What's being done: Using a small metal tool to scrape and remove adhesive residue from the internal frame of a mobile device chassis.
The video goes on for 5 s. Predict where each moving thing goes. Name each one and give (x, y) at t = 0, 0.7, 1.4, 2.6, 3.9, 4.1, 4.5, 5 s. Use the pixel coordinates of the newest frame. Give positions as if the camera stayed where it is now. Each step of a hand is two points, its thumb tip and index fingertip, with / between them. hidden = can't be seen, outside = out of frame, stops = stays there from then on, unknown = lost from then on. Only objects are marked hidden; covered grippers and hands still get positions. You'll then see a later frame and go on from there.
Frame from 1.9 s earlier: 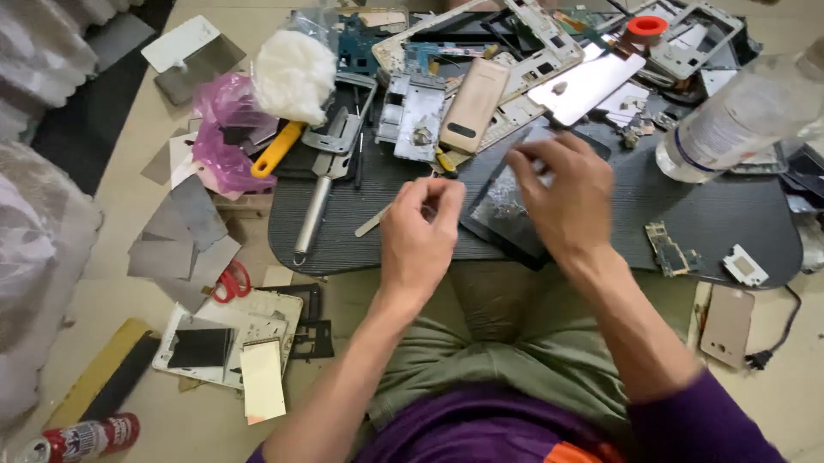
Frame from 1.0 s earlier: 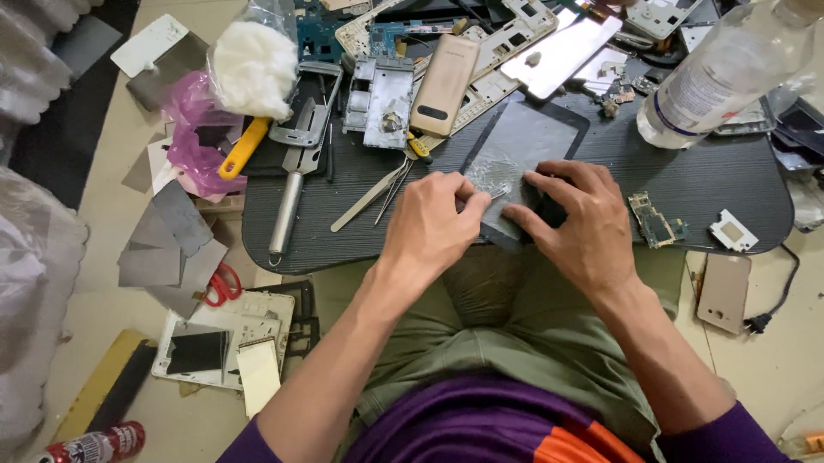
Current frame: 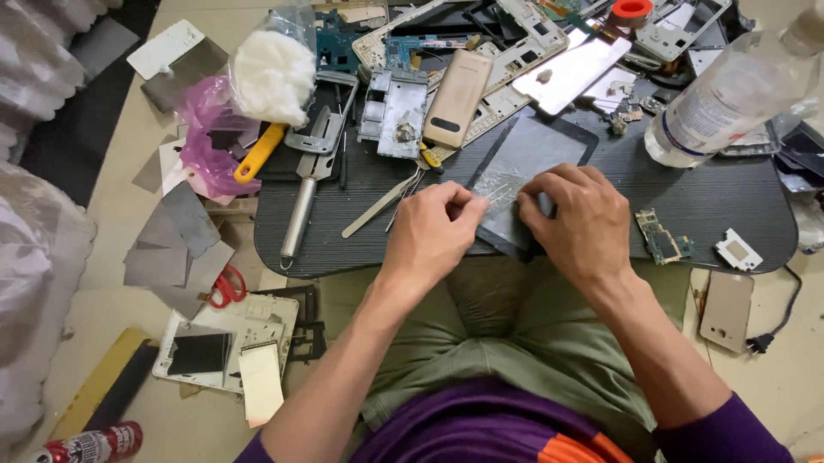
right hand: (521, 197)/(529, 194) (527, 187)/(532, 190) (527, 190)/(533, 192) (524, 190)/(530, 190) (513, 192)/(521, 191) (517, 191)/(522, 191) (527, 181)/(531, 182) (524, 184)/(527, 182)

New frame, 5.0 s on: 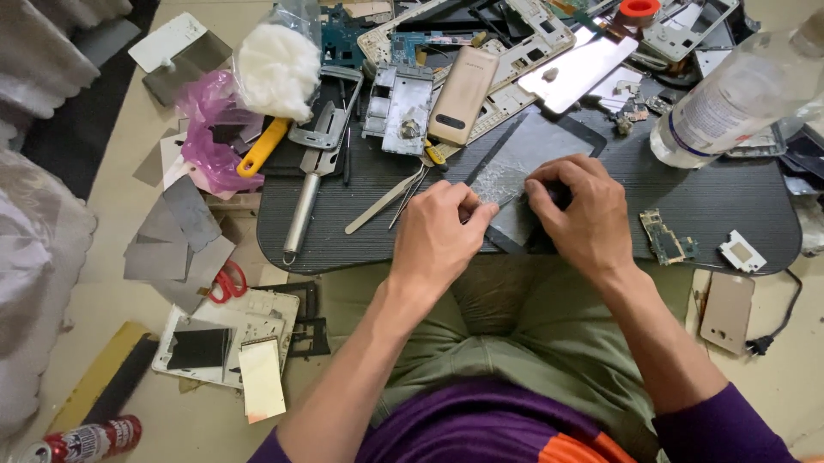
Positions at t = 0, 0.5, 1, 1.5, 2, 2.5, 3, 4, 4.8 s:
black-bordered tablet glass panel: (534, 179) (534, 179) (534, 179) (534, 179) (534, 179) (534, 179) (534, 179) (544, 194) (536, 199)
straight metal tweezers: (497, 207) (489, 206) (483, 206) (448, 172) (451, 181) (455, 190) (458, 199) (466, 225) (503, 241)
left hand: (492, 209)/(478, 222) (488, 204)/(476, 223) (482, 199)/(474, 221) (447, 173)/(451, 200) (436, 182)/(450, 197) (448, 182)/(459, 199) (478, 213)/(478, 236) (503, 247)/(484, 253) (507, 245)/(494, 257)
right hand: (530, 183)/(533, 182) (516, 195)/(518, 187) (516, 191)/(524, 189) (472, 127)/(479, 128) (400, 121)/(406, 119) (429, 99)/(426, 105) (545, 207)/(562, 204) (505, 241)/(542, 185) (514, 244)/(534, 197)

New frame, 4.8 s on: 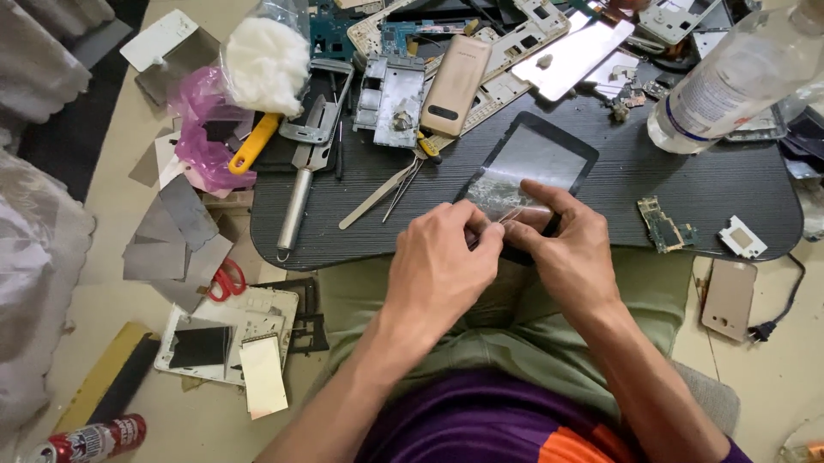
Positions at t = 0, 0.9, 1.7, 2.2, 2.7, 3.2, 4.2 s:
black-bordered tablet glass panel: (528, 184) (527, 179) (523, 174) (541, 165) stops
straight metal tweezers: (493, 226) hidden hidden (505, 211) (503, 208) (504, 206) (508, 204)
left hand: (497, 230)/(485, 242) (497, 217)/(485, 228) (509, 218)/(489, 216) (513, 217)/(493, 220) (512, 213)/(495, 215) (512, 212)/(494, 216) (519, 211)/(499, 216)
right hand: (506, 230)/(526, 182) (507, 227)/(523, 179) (507, 221)/(522, 177) (560, 155)/(546, 160) (530, 159)/(519, 161) (530, 162)/(517, 166) (529, 156)/(524, 163)

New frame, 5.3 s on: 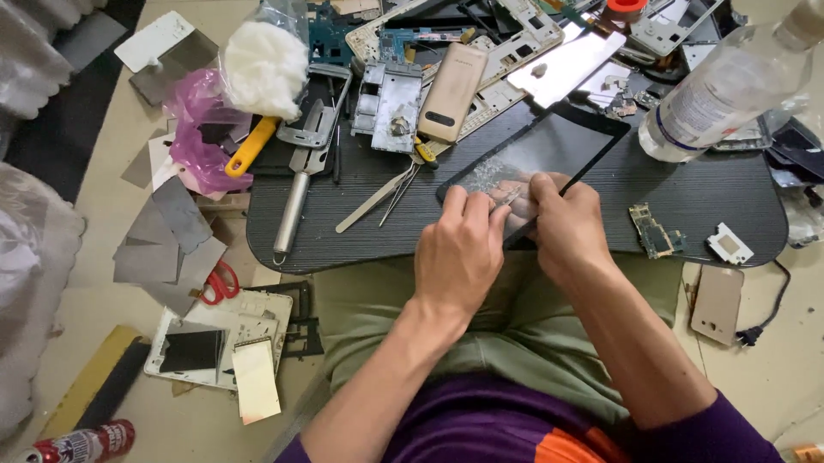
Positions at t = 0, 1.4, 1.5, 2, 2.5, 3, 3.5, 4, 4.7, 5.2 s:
left hand: (507, 209)/(488, 216) (509, 210)/(489, 216) (509, 209)/(490, 216) (507, 207)/(486, 216) (499, 199)/(490, 217) (502, 202)/(487, 212) (503, 209)/(484, 213) (507, 207)/(488, 211) (502, 198)/(485, 213) (496, 196)/(487, 209)

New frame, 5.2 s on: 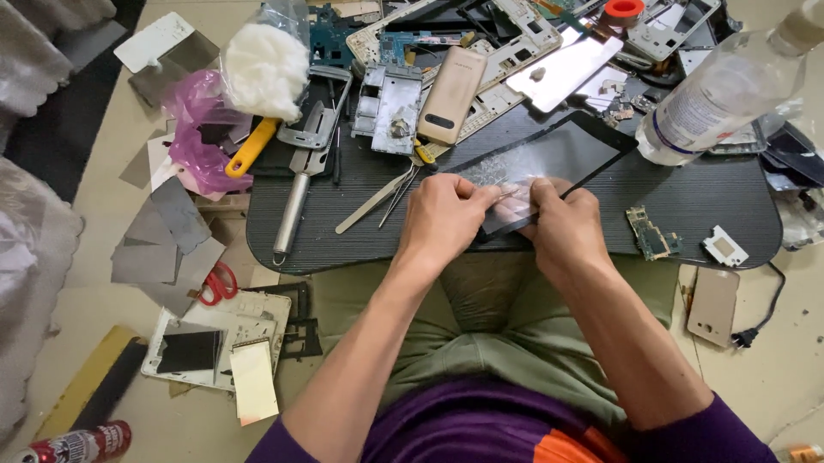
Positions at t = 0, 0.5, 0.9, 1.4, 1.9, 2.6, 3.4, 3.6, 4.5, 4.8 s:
black-bordered tablet glass panel: (538, 175) (540, 169) (539, 170) (537, 168) (538, 168) (537, 173) (536, 172) (537, 171) (544, 165) (549, 160)
straight metal tweezers: (500, 194) (503, 197) (502, 196) (500, 194) (500, 192) (500, 193) (499, 198) (499, 198) (440, 196) (442, 198)
left hand: (493, 196)/(485, 208) (495, 199)/(483, 200) (494, 199)/(480, 203) (495, 194)/(481, 207) (493, 192)/(479, 212) (490, 193)/(484, 211) (492, 202)/(488, 211) (493, 204)/(489, 211) (446, 200)/(436, 201) (439, 202)/(432, 199)

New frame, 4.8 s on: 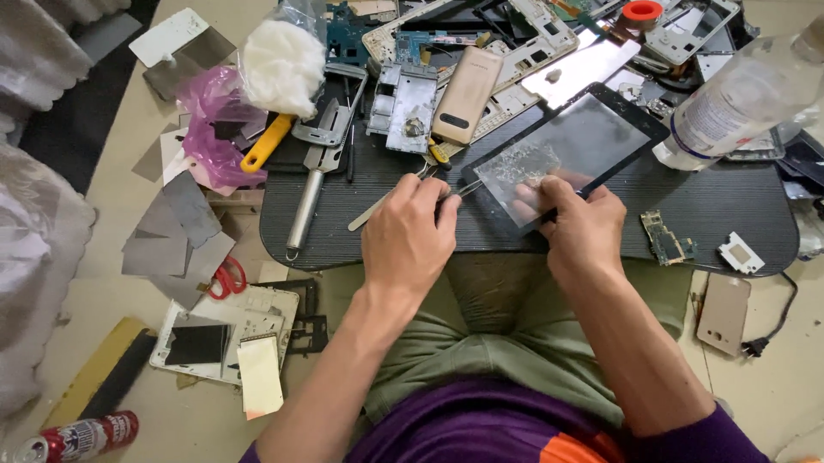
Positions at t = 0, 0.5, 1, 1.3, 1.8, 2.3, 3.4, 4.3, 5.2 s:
black-bordered tablet glass panel: (563, 161) (563, 159) (563, 157) (560, 158) (556, 162) (556, 162) (560, 165) (571, 144) (562, 158)
straight metal tweezers: (460, 194) (425, 210) stops
curved-tip metal tweezers: (368, 213) (392, 190) (505, 197) (510, 194) (512, 191) (517, 187) (490, 172) (434, 226) (434, 226)
left hand: (451, 200)/(444, 197) (401, 188)/(394, 184) (511, 207)/(501, 185) (512, 205)/(505, 189) (508, 194)/(503, 194) (508, 193)/(500, 207) (484, 180)/(484, 186) (517, 184)/(509, 178) (529, 183)/(516, 179)

